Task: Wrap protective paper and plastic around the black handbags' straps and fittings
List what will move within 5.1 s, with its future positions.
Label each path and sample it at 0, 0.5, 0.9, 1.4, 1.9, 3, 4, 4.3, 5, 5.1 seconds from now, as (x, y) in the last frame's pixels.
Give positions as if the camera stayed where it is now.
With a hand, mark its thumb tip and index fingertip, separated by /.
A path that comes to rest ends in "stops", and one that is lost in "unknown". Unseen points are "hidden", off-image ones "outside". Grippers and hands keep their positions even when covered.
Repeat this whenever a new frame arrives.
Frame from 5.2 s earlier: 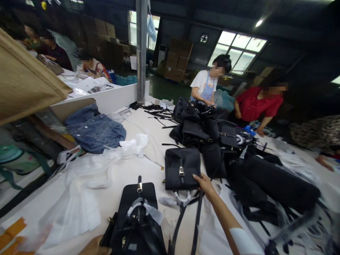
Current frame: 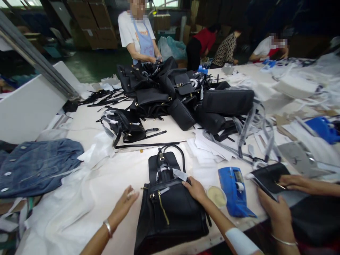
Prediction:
large black leather backpack: (171, 205) (170, 211) (171, 214) (175, 204) (169, 207) stops
translucent plastic strap sleeve: hidden hidden hidden (80, 251) (97, 242) (95, 249) (93, 242) (89, 243) (85, 248) (82, 250)
left hand: (137, 191)/(132, 184) (152, 216)/(151, 214) (139, 225)/(142, 224) outside/(85, 241) (93, 242)/(97, 235) (96, 243)/(98, 235) (95, 233)/(96, 234) (91, 232)/(96, 229) (84, 239)/(87, 236) (82, 239)/(83, 241)
right hand: (184, 183)/(186, 185) (210, 178)/(202, 184) (141, 248)/(132, 250) (116, 229)/(117, 219) (203, 217)/(201, 228) (174, 233)/(176, 237) (100, 228)/(104, 229) (98, 226)/(100, 232) (88, 238)/(94, 241) (87, 240)/(93, 244)

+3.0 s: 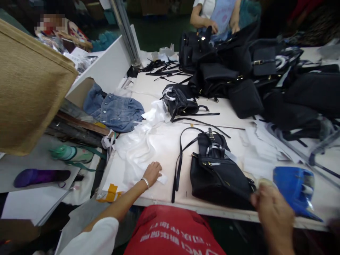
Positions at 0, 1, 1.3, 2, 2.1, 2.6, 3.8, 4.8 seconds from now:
left hand: (161, 175)/(162, 172) (162, 169)/(161, 170) (161, 167)/(162, 167) (158, 169)/(158, 169) (156, 169)/(155, 170) (158, 172)/(157, 171) (158, 175)/(158, 175) (158, 172)/(158, 174)
right hand: (255, 190)/(248, 195) (166, 168)/(166, 170) (165, 165)/(166, 170) (161, 169)/(163, 173) (161, 170)/(163, 174) (161, 170)/(162, 176) (166, 173)/(165, 177) (165, 170)/(167, 173)

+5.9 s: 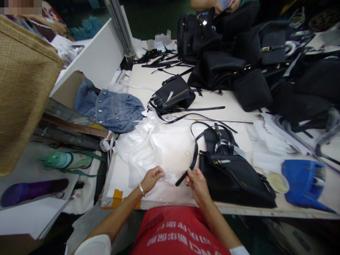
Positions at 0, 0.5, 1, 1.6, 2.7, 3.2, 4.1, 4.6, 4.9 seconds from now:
translucent plastic strap sleeve: (169, 178) (170, 179) (172, 178) (178, 174) (176, 172) stops
left hand: (164, 174)/(163, 176) (165, 174)/(165, 176) (169, 175)/(169, 177) (177, 171)/(176, 173) (173, 172)/(175, 175) (175, 170)/(176, 164) (170, 167)/(172, 172) stops
right hand: (189, 171)/(191, 173) (185, 166)/(186, 168) (185, 168)/(188, 171) (191, 167)/(193, 169) (182, 166)/(181, 167) (181, 167)/(180, 169) (182, 170)/(179, 168) (180, 166)/(180, 170) (180, 167)/(180, 167)

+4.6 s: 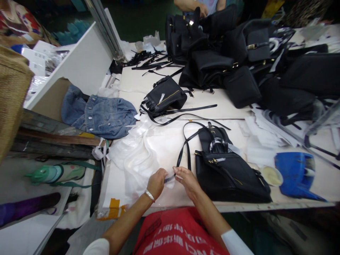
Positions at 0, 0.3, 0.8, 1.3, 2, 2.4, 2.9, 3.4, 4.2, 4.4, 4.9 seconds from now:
right hand: (175, 169)/(176, 174) (175, 171)/(175, 170) (171, 174)/(170, 170) (173, 174)/(174, 176) (183, 176)/(183, 170) (171, 172)/(174, 177) (172, 175)/(175, 178) (173, 173)/(175, 176) (190, 174)/(188, 165) (188, 173)/(187, 165) (184, 163)/(186, 163)

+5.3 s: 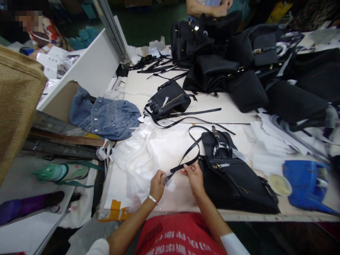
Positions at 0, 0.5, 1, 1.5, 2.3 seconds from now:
translucent plastic strap sleeve: (168, 182) (169, 181) (170, 179) (172, 177) (175, 179)
left hand: (165, 175)/(167, 177) (168, 174)/(170, 174) (168, 172)/(170, 170) (171, 168)/(173, 168) (175, 170)/(177, 172)
right hand: (185, 165)/(188, 167) (182, 167)/(184, 168) (182, 167)/(185, 168) (185, 164)/(185, 162) (181, 173)/(182, 170)

